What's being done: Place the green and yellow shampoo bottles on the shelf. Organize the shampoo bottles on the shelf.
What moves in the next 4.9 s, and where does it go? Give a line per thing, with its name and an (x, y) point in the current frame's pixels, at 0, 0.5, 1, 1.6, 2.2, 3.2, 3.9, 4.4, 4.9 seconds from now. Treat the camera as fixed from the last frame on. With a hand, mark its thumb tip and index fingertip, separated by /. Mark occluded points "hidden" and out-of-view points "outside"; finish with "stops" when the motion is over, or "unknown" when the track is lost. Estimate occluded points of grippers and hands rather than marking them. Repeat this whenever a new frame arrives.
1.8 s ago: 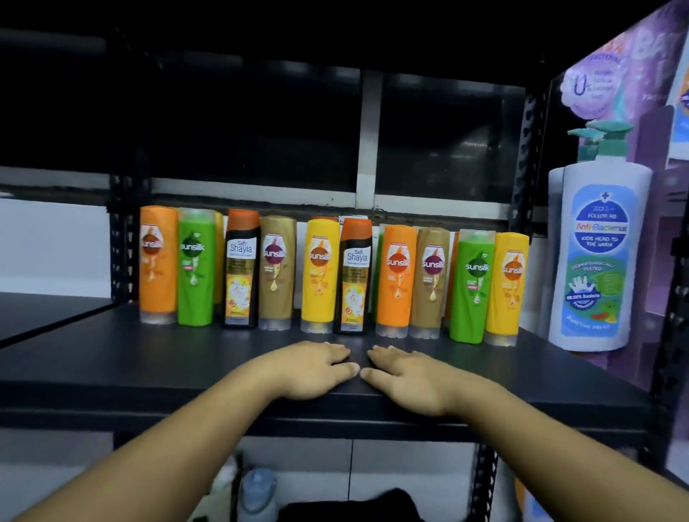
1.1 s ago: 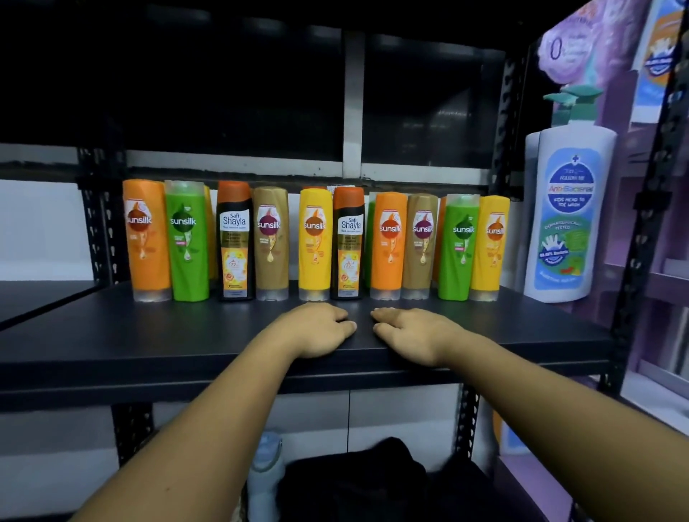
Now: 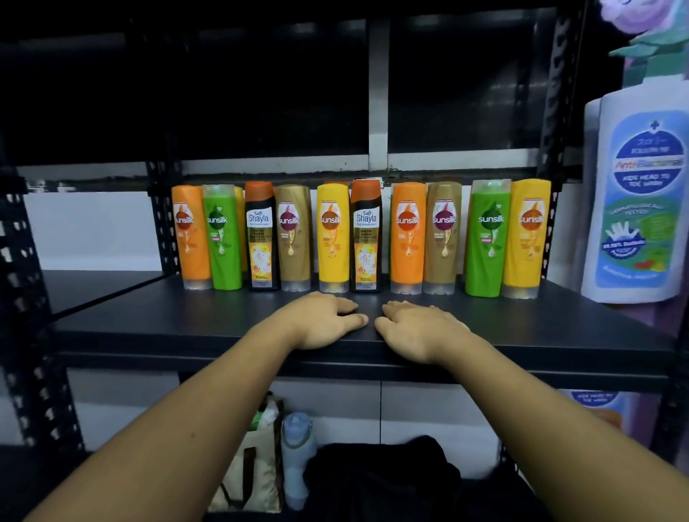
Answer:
left hand: (367, 315)/(360, 305) (363, 317)/(363, 306) (361, 320)/(365, 304) (333, 316)/(330, 307) (313, 244)/(314, 246) outside outside outside outside
right hand: (379, 315)/(382, 310) (379, 315)/(383, 311) (379, 317)/(377, 306) (388, 286)/(387, 287) (358, 206)/(363, 217) outside outside outside outside

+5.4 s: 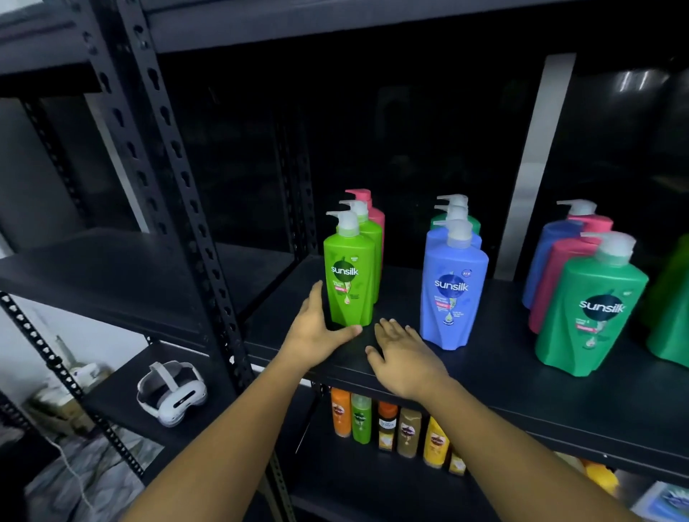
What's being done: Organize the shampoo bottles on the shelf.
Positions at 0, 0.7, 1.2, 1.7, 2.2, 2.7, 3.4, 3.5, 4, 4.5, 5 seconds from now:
lime green Sunsilk pump bottle: (349, 276) (311, 256) (311, 241) (316, 244) stops
lime green Sunsilk pump bottle: (375, 254) (375, 254) (375, 254) (361, 252) (319, 265) (290, 266) stops
left hand: (361, 329)/(320, 281) (329, 297)/(299, 271) (327, 279)/(300, 268) (384, 291)/(344, 261) (340, 307)/(309, 275) (313, 325)/(287, 313) (364, 339)/(360, 317) (364, 339)/(361, 317) (400, 361)/(401, 338) (516, 391)/(512, 361) (527, 374)/(520, 335)
right hand: (369, 346)/(378, 320) (367, 346)/(376, 319) (365, 344)/(375, 317) (365, 345)/(375, 317) (367, 346)/(377, 320) (367, 345)/(377, 320) (381, 344)/(381, 326) (381, 345)/(381, 330) (443, 384)/(436, 356) (546, 402)/(546, 381) (546, 355)/(603, 323)

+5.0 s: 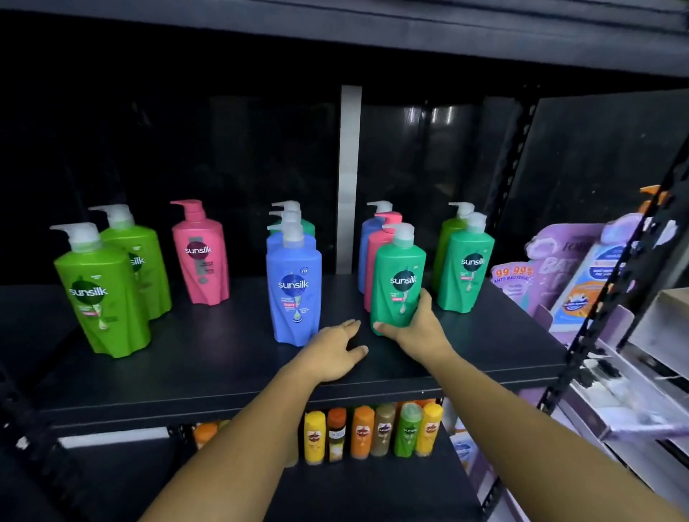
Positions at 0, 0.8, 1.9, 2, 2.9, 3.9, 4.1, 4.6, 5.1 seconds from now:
teal green Sunsilk pump bottle: (397, 283) (441, 284) (436, 291) stops
pink Sunsilk pump bottle: (375, 264) (375, 264) (386, 268) (385, 268) (363, 302) (245, 313) (227, 300) (206, 276) (207, 275)
left hand: (366, 347)/(358, 316) (369, 333)/(355, 314) (401, 296)/(374, 266) (408, 291)/(380, 264) (389, 330)/(355, 292) (196, 372)/(197, 351) (189, 364)/(194, 341) (191, 362)/(189, 336) (191, 361)/(189, 334)
right hand: (376, 327)/(407, 292) (436, 322)/(465, 299) (399, 359)/(390, 330) (400, 359)/(391, 331) (404, 361)/(397, 335) (242, 358)/(254, 328) (221, 342)/(235, 314) (207, 316)/(215, 291) (211, 320)/(219, 290)

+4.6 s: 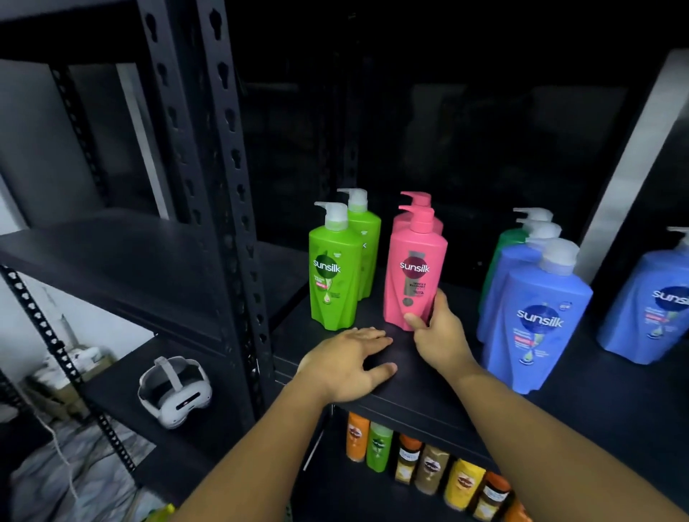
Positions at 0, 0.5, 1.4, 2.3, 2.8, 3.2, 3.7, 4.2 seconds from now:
right hand: (410, 318)/(421, 293) (411, 322)/(424, 292) (408, 313)/(424, 290) (450, 265)/(431, 262) (428, 290)/(428, 277) (406, 314)/(424, 286) (404, 336)/(409, 319) (473, 415)/(462, 386)

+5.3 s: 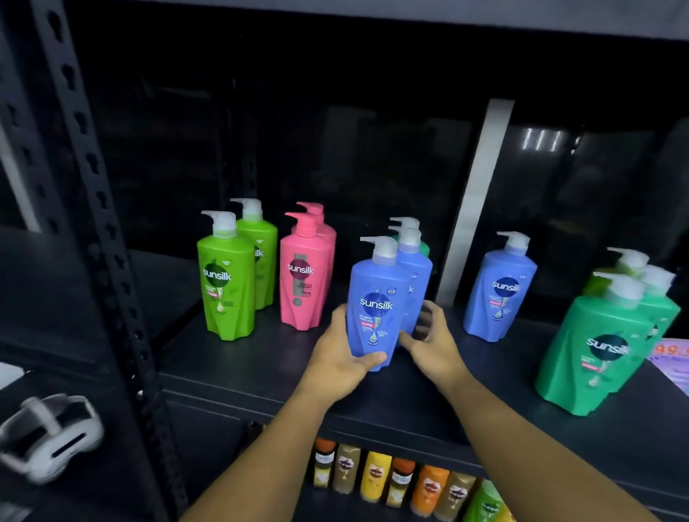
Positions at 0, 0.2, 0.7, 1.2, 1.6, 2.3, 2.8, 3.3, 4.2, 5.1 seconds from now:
teal green Sunsilk pump bottle: (594, 351) (594, 351) (594, 351) (594, 351) (594, 351) (594, 351) (594, 351) (594, 351) (608, 356) (609, 379)
blue Sunsilk pump bottle: (377, 309) (366, 304) (366, 302) (383, 309) (431, 312) (445, 308) (450, 312) (478, 328) (529, 342) (529, 339)
blue Sunsilk pump bottle: (415, 285) (407, 287) (420, 296) (493, 320) (515, 318) (515, 310) (519, 312) (511, 302) stops
left hand: (383, 359)/(360, 309) (373, 354)/(352, 307) (376, 352)/(351, 306) (381, 360)/(364, 310) (424, 359)/(415, 318) (439, 354)/(428, 315) (434, 354)/(432, 327) (459, 373)/(454, 346) (505, 388)/(498, 365) (515, 384)/(496, 356)
right hand: (392, 331)/(414, 303) (386, 331)/(406, 302) (410, 336)/(429, 311) (477, 360)/(499, 336) (500, 377)/(515, 343) (495, 356)/(539, 333) (501, 360)/(529, 335) (573, 403)/(613, 393) (577, 388)/(626, 365) (577, 416)/(610, 380)

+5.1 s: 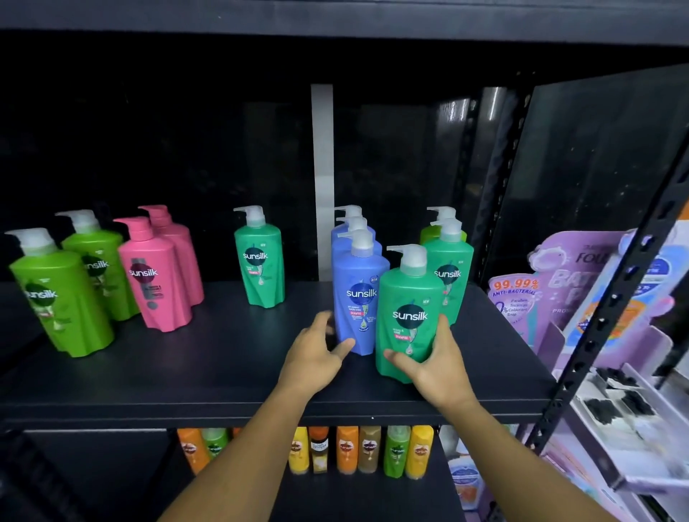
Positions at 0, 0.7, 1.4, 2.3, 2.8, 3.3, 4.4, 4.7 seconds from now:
teal green Sunsilk pump bottle: (409, 320) (363, 329) (252, 315) (246, 279) stops
blue Sunsilk pump bottle: (358, 298) (343, 296) stops
left hand: (351, 340)/(339, 319) (364, 359)/(347, 324) (253, 344)/(241, 312) (249, 306)/(240, 284) (248, 323)/(239, 290) (248, 317)/(239, 299) (312, 382)/(318, 357) (386, 396)/(393, 374)
right hand: (387, 356)/(413, 320) (363, 370)/(375, 320) (258, 357)/(273, 319) (252, 364)/(274, 334) (251, 364)/(273, 335) (252, 363)/(274, 336) (333, 380)/(336, 365) (420, 379)/(423, 357)

